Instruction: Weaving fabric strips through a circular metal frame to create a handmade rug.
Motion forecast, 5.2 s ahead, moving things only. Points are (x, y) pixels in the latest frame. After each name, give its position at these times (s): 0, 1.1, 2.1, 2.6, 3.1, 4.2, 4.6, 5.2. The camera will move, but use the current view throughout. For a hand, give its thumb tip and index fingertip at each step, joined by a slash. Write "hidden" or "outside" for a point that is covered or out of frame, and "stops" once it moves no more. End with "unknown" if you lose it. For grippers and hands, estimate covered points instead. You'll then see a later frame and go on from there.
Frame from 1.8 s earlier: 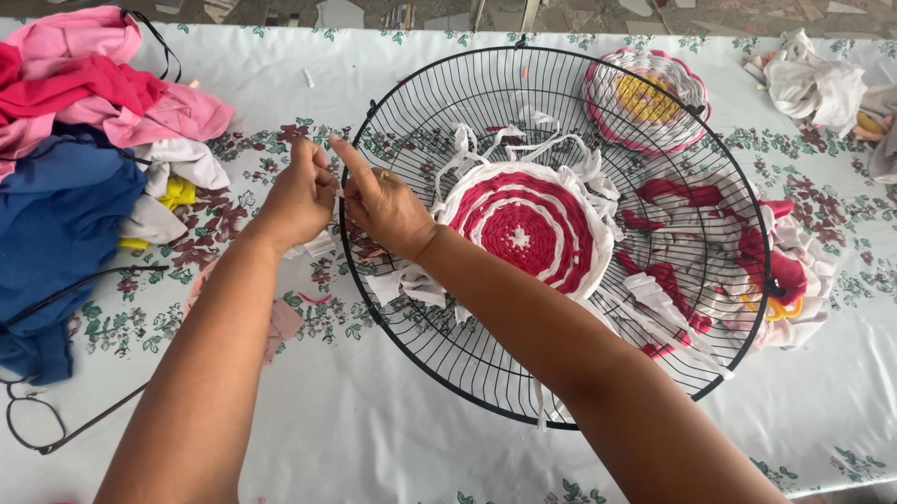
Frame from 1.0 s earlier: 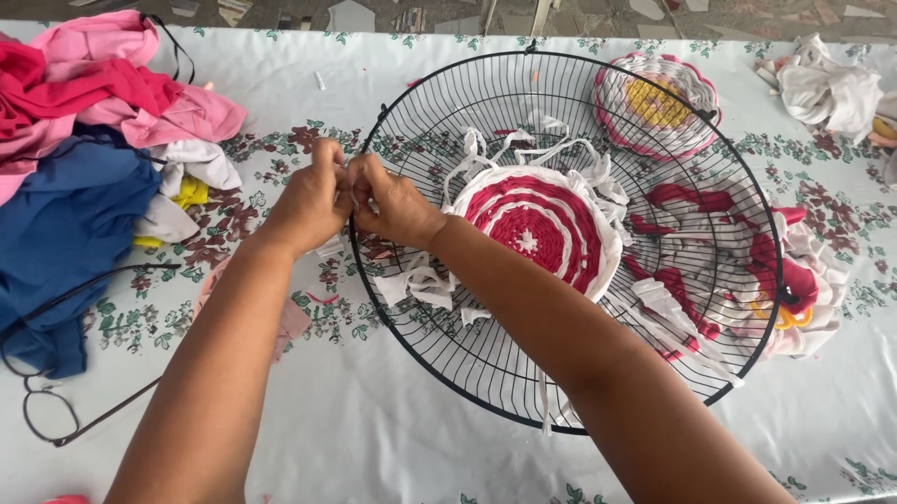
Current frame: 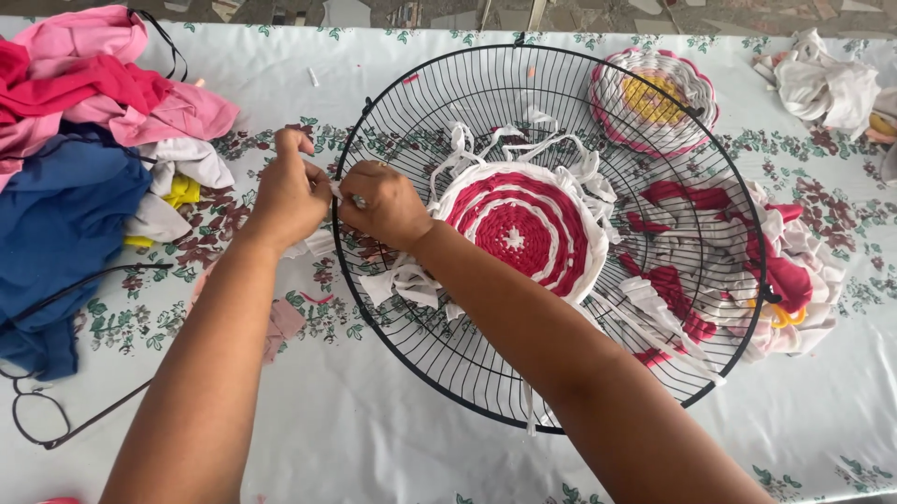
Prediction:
red and white woven rug: (516, 235) (516, 235) (524, 253) (564, 246) (599, 251) (529, 249) (527, 239) (523, 250)
round black wire fan guard: (549, 237) (549, 241) (531, 239) stops
left hand: (316, 182)/(307, 151) (315, 189)/(301, 164) (491, 290)/(514, 275) (513, 274)/(530, 248) (585, 287)/(600, 268) (467, 307)/(476, 297) (453, 343)/(460, 332) (464, 294)/(467, 283)
right hand: (340, 195)/(343, 197) (347, 196)/(352, 203) (509, 359)/(481, 306) (576, 319)/(568, 310) (609, 232)/(576, 268) (597, 282)/(557, 247) (600, 269)/(562, 238) (592, 279)/(558, 240)

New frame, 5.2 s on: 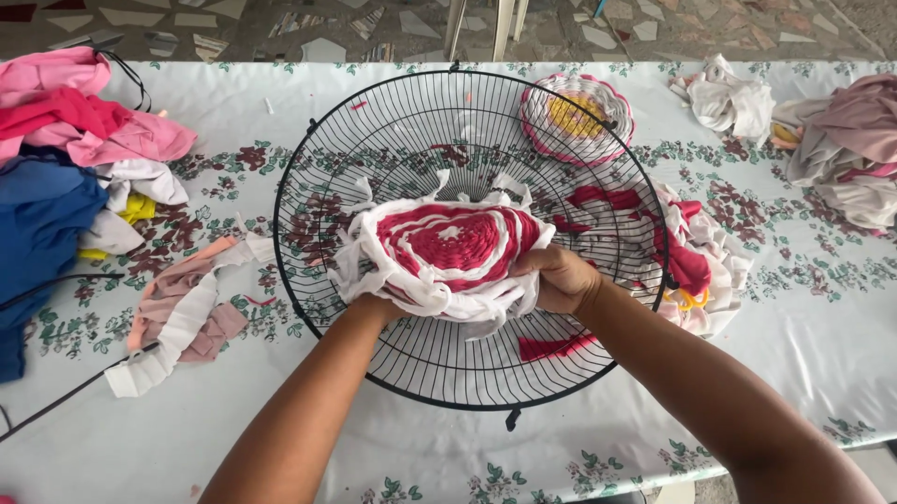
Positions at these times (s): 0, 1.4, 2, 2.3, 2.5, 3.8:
red and white woven rug: (447, 249) (474, 246) (471, 238) (468, 239) (472, 242) (464, 236)
left hand: (406, 297)/(412, 289) (372, 248)/(382, 255) (378, 258)/(388, 260) (377, 259)/(389, 256) (377, 262)/(386, 256) (381, 266)/(382, 268)
right hand: (515, 276)/(486, 242) (531, 244)/(552, 241) (527, 235)/(546, 235) (525, 237)/(539, 237) (529, 242)/(542, 242) (533, 224)/(540, 222)

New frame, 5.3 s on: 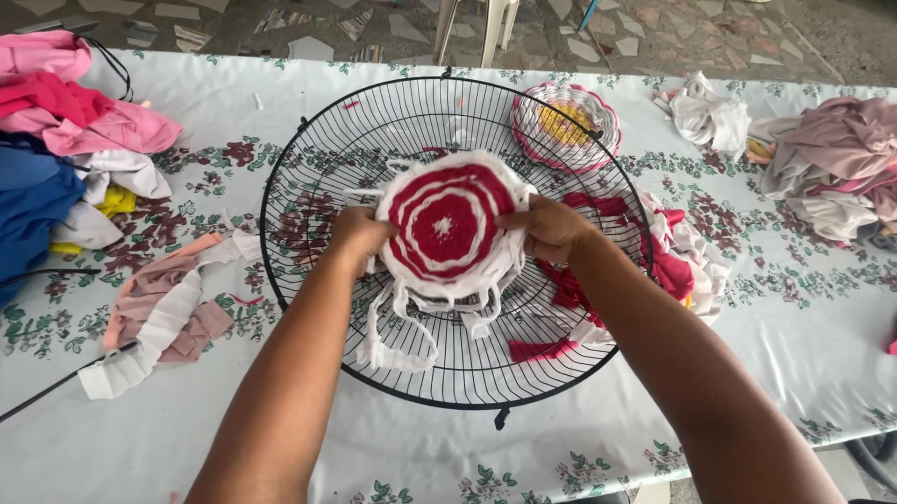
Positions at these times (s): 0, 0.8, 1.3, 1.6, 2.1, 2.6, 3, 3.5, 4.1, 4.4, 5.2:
red and white woven rug: (447, 225) (460, 189) (470, 197) (491, 171) (471, 228) (462, 224) (465, 226) (466, 224) (471, 223) (469, 229) (439, 218)
left hand: (396, 234)/(387, 229) (421, 224)/(416, 208) (431, 255)/(438, 226) (436, 191)/(451, 178) (405, 252)/(428, 251) (461, 243)/(460, 226) (486, 297)/(494, 268) (479, 287)/(510, 266) (487, 297)/(519, 279) (515, 231)/(520, 227) (568, 318)/(550, 317)
right hand: (492, 223)/(486, 207) (527, 221)/(519, 197) (521, 227)/(513, 197) (518, 172)/(511, 158) (534, 202)/(525, 186) (511, 218)/(510, 200) (514, 235)/(530, 197) (542, 257)/(533, 258) (549, 264)/(542, 262) (558, 260)/(545, 248) (513, 256)/(505, 241)

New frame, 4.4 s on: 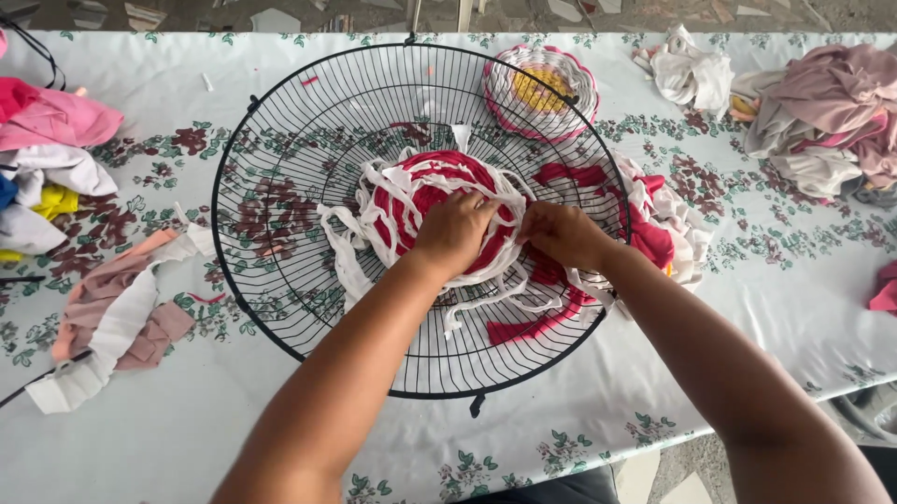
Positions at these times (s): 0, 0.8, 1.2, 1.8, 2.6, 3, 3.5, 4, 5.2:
red and white woven rug: (442, 216) (408, 207) (410, 207) (411, 217) (403, 216) (402, 215) (415, 229) stops
left hand: (489, 214)/(494, 210) (546, 302)/(529, 301) (452, 249)/(461, 209) (479, 270)/(489, 234) (465, 279)/(484, 236) (462, 280)/(474, 249) (458, 235)/(443, 192) (460, 238)/(448, 195) (459, 246)/(458, 197)
right hand: (534, 242)/(521, 231) (488, 241)/(479, 226) (569, 239)/(572, 245) (539, 174)/(537, 167) (474, 200)/(475, 194) (564, 168)/(556, 143) (495, 119)/(494, 118) (409, 143)/(424, 169) (399, 156)/(405, 159)

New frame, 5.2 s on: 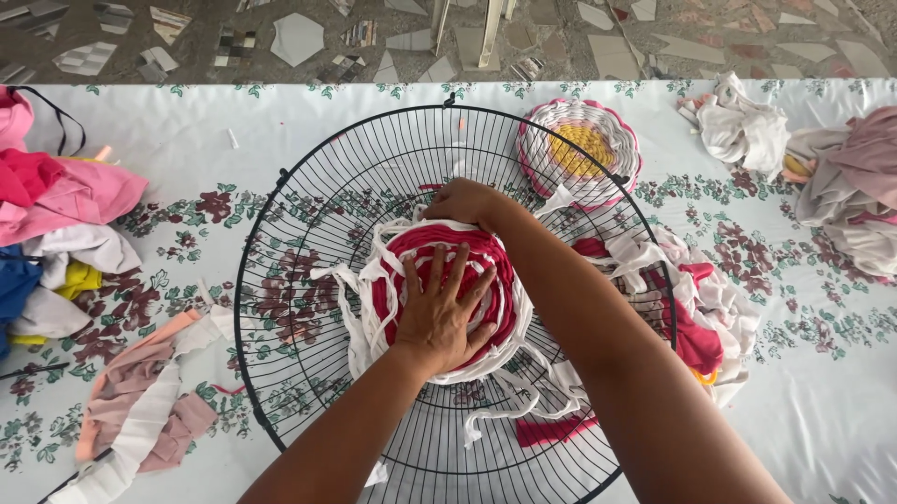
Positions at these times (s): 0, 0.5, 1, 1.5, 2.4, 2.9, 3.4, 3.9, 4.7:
red and white woven rug: (442, 297) (444, 293) (445, 296) (447, 305) (453, 308) (462, 309) (462, 312) (460, 286) (470, 284)
left hand: (491, 325)/(491, 268) (494, 324)/(486, 272) (497, 324)/(485, 274) (395, 229)/(398, 228) (354, 187)/(370, 184) (331, 139)/(332, 121) (415, 278)/(432, 286) (432, 320)/(454, 307) (399, 404)/(412, 395)
right hand: (426, 210)/(431, 210) (492, 128)/(495, 132) (436, 184)/(439, 167) (407, 315)/(406, 252) (413, 321)/(408, 262) (434, 331)/(417, 267) (439, 303)/(421, 266) (450, 254)/(433, 225) (471, 239)/(459, 213)

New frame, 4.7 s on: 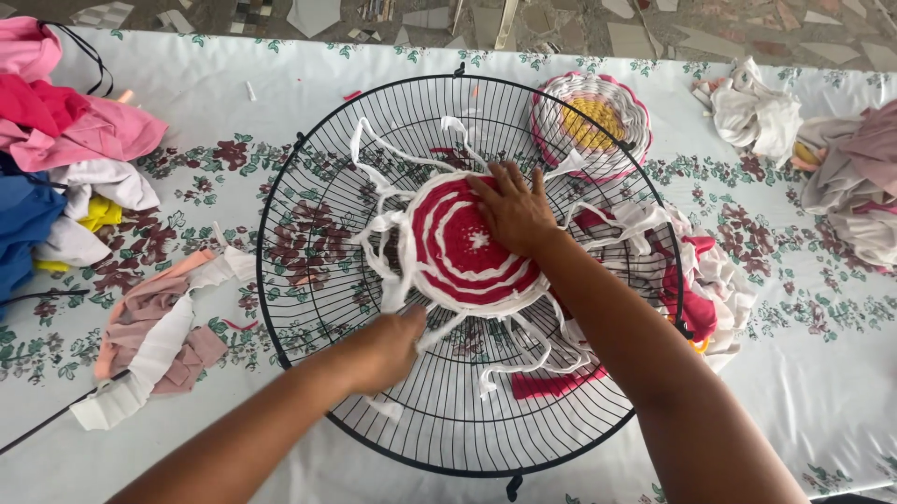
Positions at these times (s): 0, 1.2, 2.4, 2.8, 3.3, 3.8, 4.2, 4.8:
red and white woven rug: (476, 242) (491, 248) (486, 247) (487, 244) (481, 248) (460, 250) (450, 232) (451, 224)
left hand: (404, 346)/(416, 341) (322, 169)/(335, 138) (405, 311)/(396, 313) (348, 349)/(338, 350) (408, 351)/(403, 357) (450, 300)/(435, 305) (468, 268)/(474, 247) (461, 255)/(469, 236)
right hand: (480, 203)/(470, 178) (446, 272)/(435, 218) (441, 271)/(431, 217) (438, 270)/(430, 214) (423, 269)/(421, 209) (427, 232)/(416, 214) (530, 281)/(540, 279) (491, 328)/(511, 303)

